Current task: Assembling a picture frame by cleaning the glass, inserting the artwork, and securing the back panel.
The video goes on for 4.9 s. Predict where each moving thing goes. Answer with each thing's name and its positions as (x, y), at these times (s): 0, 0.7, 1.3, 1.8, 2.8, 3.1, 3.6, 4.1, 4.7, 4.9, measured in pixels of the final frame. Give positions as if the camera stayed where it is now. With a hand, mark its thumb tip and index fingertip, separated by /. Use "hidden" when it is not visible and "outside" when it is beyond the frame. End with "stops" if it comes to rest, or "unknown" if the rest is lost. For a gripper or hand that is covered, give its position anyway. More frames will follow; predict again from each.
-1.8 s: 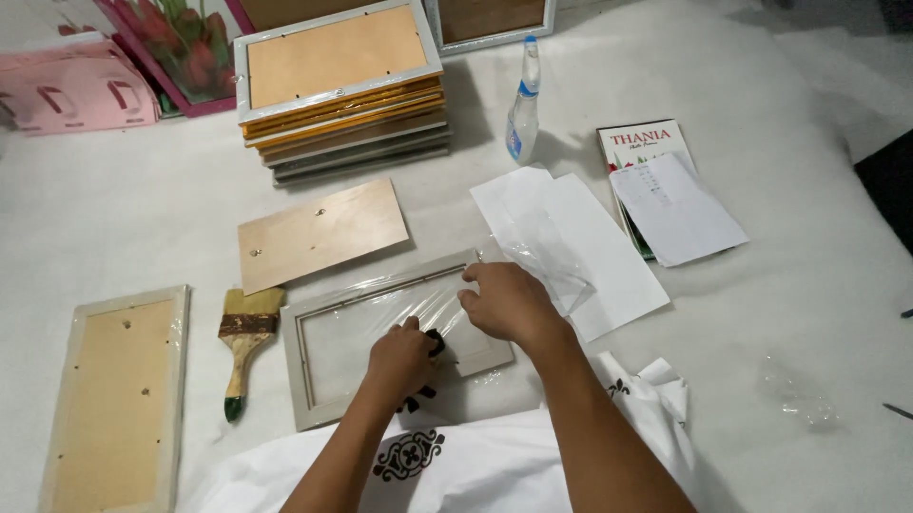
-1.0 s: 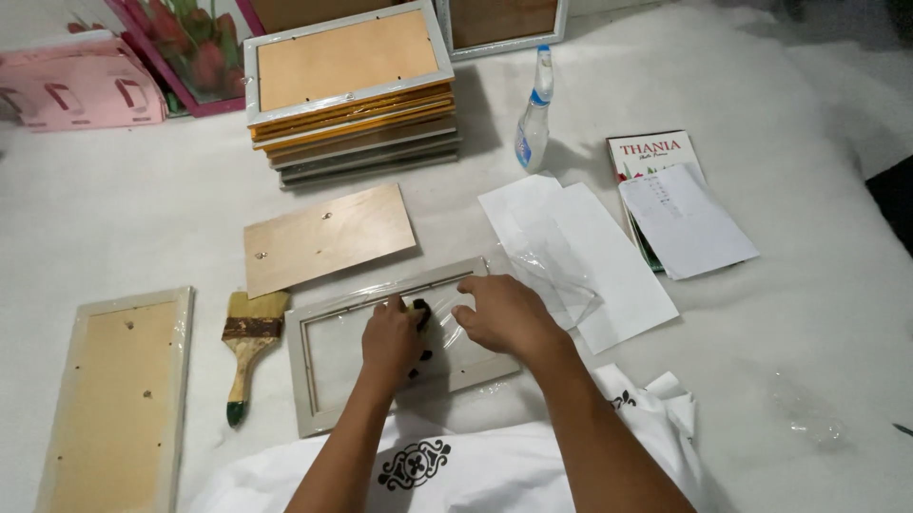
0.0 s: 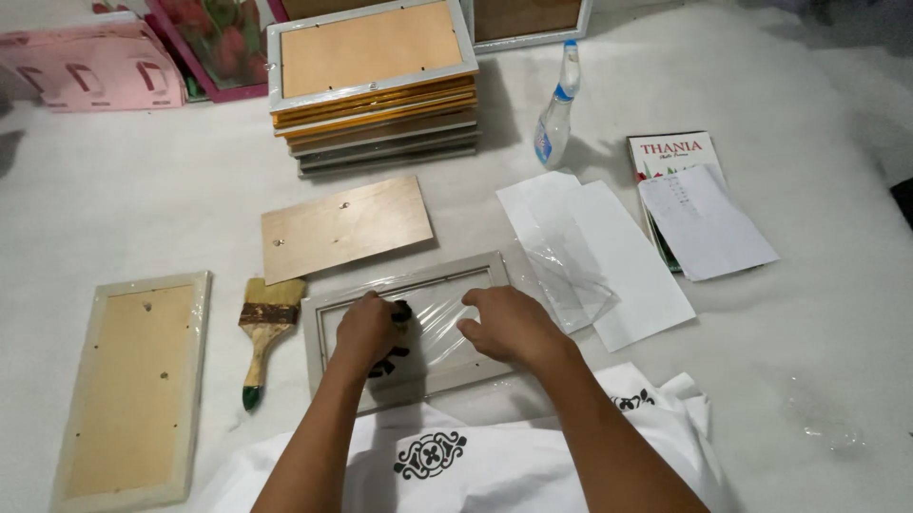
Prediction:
yellow-green cloth with black trim: (394, 331) (361, 332) (354, 396) (351, 332) (371, 333) (376, 323) (407, 375) (422, 304) (440, 368) (449, 343)
left hand: (392, 329)/(399, 316) (353, 325)/(352, 316) (349, 388)/(359, 379) (338, 323)/(341, 316) (362, 325)/(366, 317) (369, 318)/(366, 312) (403, 373)/(403, 368) (413, 298)/(414, 292) (435, 368)/(436, 361) (444, 338)/(444, 332)
right hand: (469, 323)/(469, 304) (460, 332)/(462, 312) (460, 342)/(464, 318) (451, 334)/(456, 311) (457, 331)/(460, 309) (454, 326)/(459, 306) (461, 333)/(463, 311) (458, 316)/(458, 294) (472, 320)/(473, 298) (477, 312)/(476, 290)

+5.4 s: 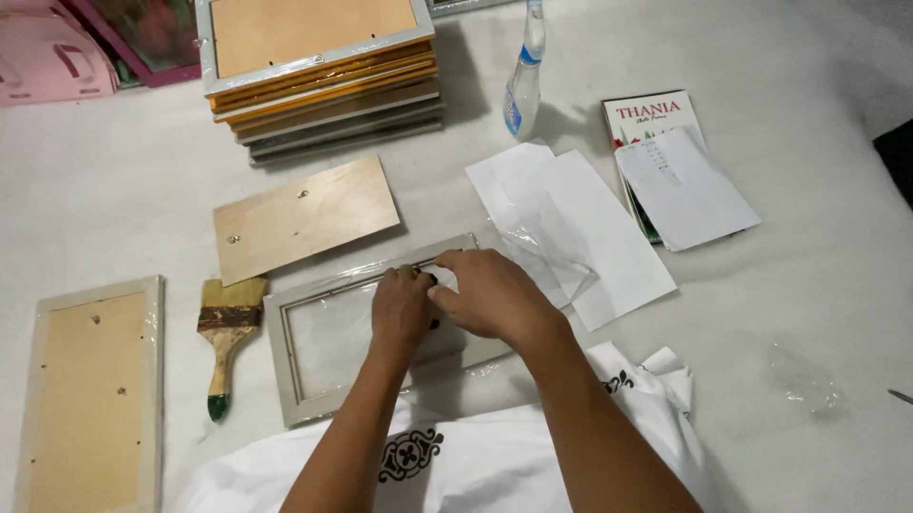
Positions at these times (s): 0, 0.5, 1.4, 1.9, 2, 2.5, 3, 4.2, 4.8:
yellow-green cloth with black trim: (431, 296) (450, 340) (462, 356) (340, 370) (338, 375) (473, 344) (344, 342) (372, 342) (433, 297)
left hand: (423, 299)/(424, 293) (442, 335)/(442, 328) (467, 322)/(460, 315) (318, 362)/(320, 357) (315, 364)/(314, 360) (462, 307)/(456, 306) (321, 321)/(317, 319) (353, 330)/(348, 325) (444, 289)/(438, 285)
right hand: (442, 287)/(444, 264) (452, 294)/(459, 265) (454, 293)/(457, 267) (447, 308)/(451, 279) (445, 307)/(450, 275) (449, 295)/(447, 270) (438, 304)/(448, 274) (441, 295)/(447, 268) (446, 290)/(443, 261)

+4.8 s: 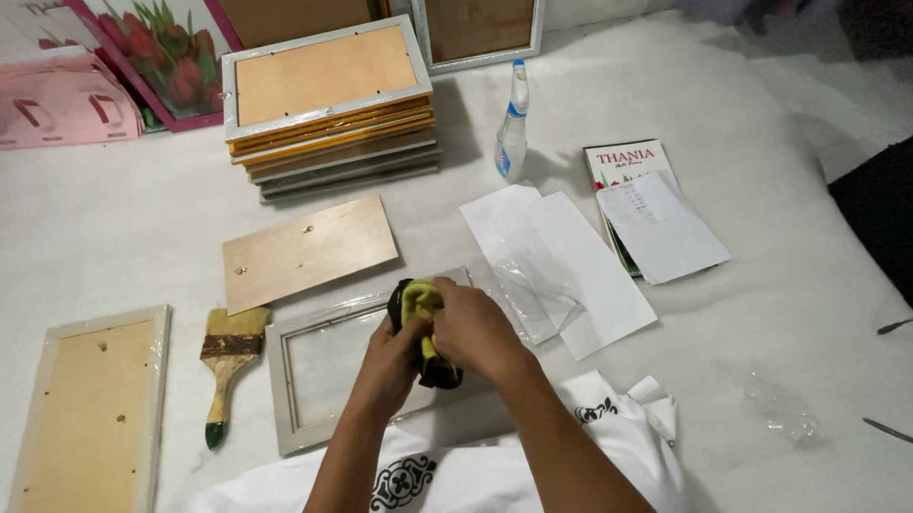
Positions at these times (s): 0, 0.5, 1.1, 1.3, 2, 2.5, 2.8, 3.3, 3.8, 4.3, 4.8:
yellow-green cloth with black trim: (424, 328) (429, 238) stops
wide wooden paintbrush with green tip: (230, 362) (230, 362) (232, 362) (224, 367) (312, 347) (393, 358) (444, 342) (425, 364) (290, 396) (310, 396) (413, 335)
left hand: (433, 319)/(427, 315) (426, 221)/(377, 216) (238, 417)/(212, 415) (228, 415)/(208, 420) (289, 340)/(290, 338) (370, 368)/(365, 332) (218, 377)/(207, 378) (238, 357)/(232, 354) (240, 354)/(239, 352) (239, 355)/(239, 350) (232, 352)/(231, 349)
right hand: (434, 319)/(432, 293) (432, 320)/(440, 295) (413, 345)/(425, 313) (409, 346)/(425, 311) (416, 343)/(421, 313) (408, 366)/(410, 349) (445, 341)/(450, 325) (442, 378)/(435, 353) (316, 391)/(308, 373) (325, 408)/(319, 384) (444, 361)/(422, 341)

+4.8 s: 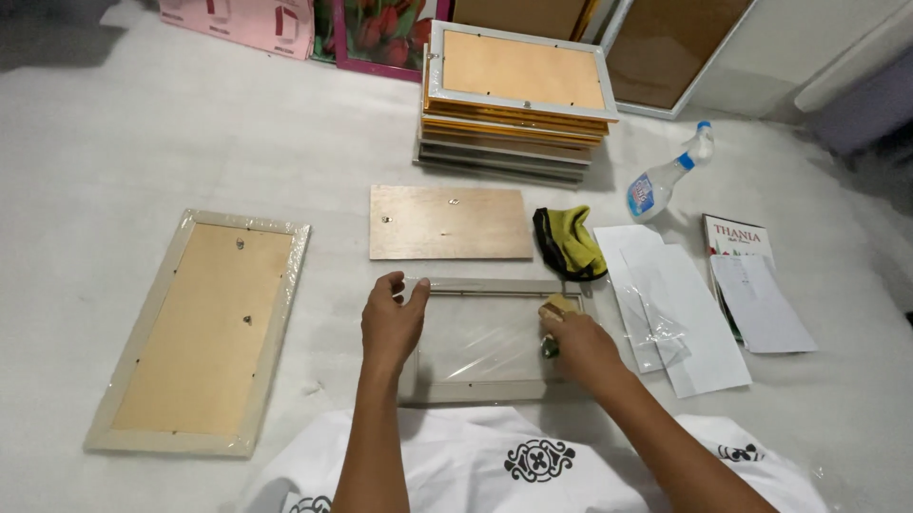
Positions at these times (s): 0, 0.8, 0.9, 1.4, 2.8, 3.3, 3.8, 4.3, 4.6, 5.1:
wide wooden paintbrush with green tip: (555, 322) (447, 363) (444, 330) (563, 327) (447, 325) (597, 314) (470, 331) (551, 337) (447, 334) (589, 321)
left hand: (425, 281)/(399, 279) (411, 265)/(382, 269) (412, 266)/(383, 269) (417, 268)/(387, 272) (431, 280)/(403, 282) (432, 280)/(405, 282) (433, 280)/(405, 283) (436, 286)/(408, 286) stops
right hand: (566, 355)/(544, 331) (450, 355)/(443, 348) (441, 323)/(437, 323) (563, 324)/(566, 316) (440, 330)/(431, 325) (592, 311)/(605, 310) (475, 334)/(465, 318) (539, 341)/(546, 336) (442, 335)/(435, 320) (583, 309)/(592, 320)

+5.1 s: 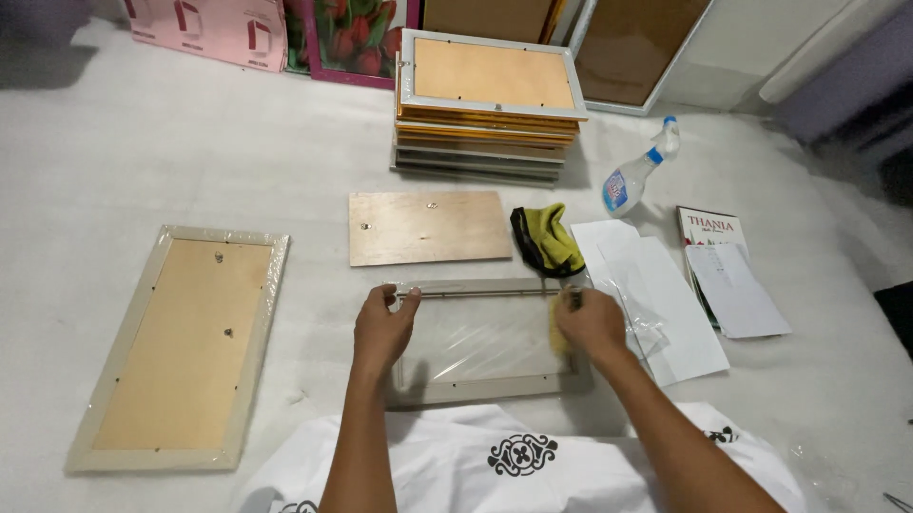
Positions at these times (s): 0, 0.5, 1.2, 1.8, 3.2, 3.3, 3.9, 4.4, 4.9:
wide wooden paintbrush with green tip: (565, 316) (454, 332) (449, 347) (531, 302) (333, 318) (326, 321) (308, 316) stops
left hand: (416, 290)/(390, 290) (412, 289)/(386, 290) (408, 288)/(386, 290) (409, 286)/(383, 287) (342, 331)/(319, 322) (349, 337)/(319, 329) (453, 324)/(436, 294) (638, 337)/(623, 308) (703, 339)/(695, 309)
right hand: (559, 305)/(569, 316) (465, 333)/(453, 318) (444, 358)/(435, 343) (527, 312)/(531, 309) (592, 359)/(592, 345) (601, 360)/(601, 345) (608, 325)/(606, 313) (722, 318)/(716, 310) (712, 340)/(708, 328)

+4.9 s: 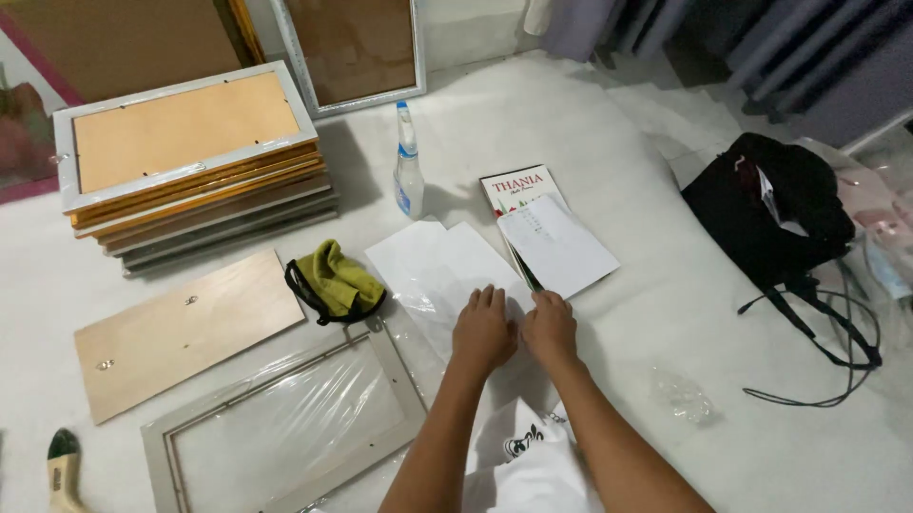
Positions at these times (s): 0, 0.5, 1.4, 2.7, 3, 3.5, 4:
THANIA tulip print with grey back: (522, 197) (523, 204) (520, 239) (453, 202) (255, 396) (250, 375) (299, 428)
white paper with handwritten notes: (556, 247) (557, 235) (544, 241) (541, 225) stops
left hand: (512, 327)/(500, 294) (501, 339)/(489, 302) (517, 360)/(498, 307) (210, 465)/(184, 424) (55, 506)/(26, 477) (85, 485)/(97, 461) outside
right hand: (535, 313)/(533, 298) (540, 302)/(544, 284) (547, 293)/(551, 285) (431, 284)/(428, 275) (274, 390)/(272, 378) (318, 361)/(326, 337) (370, 397)/(381, 392)

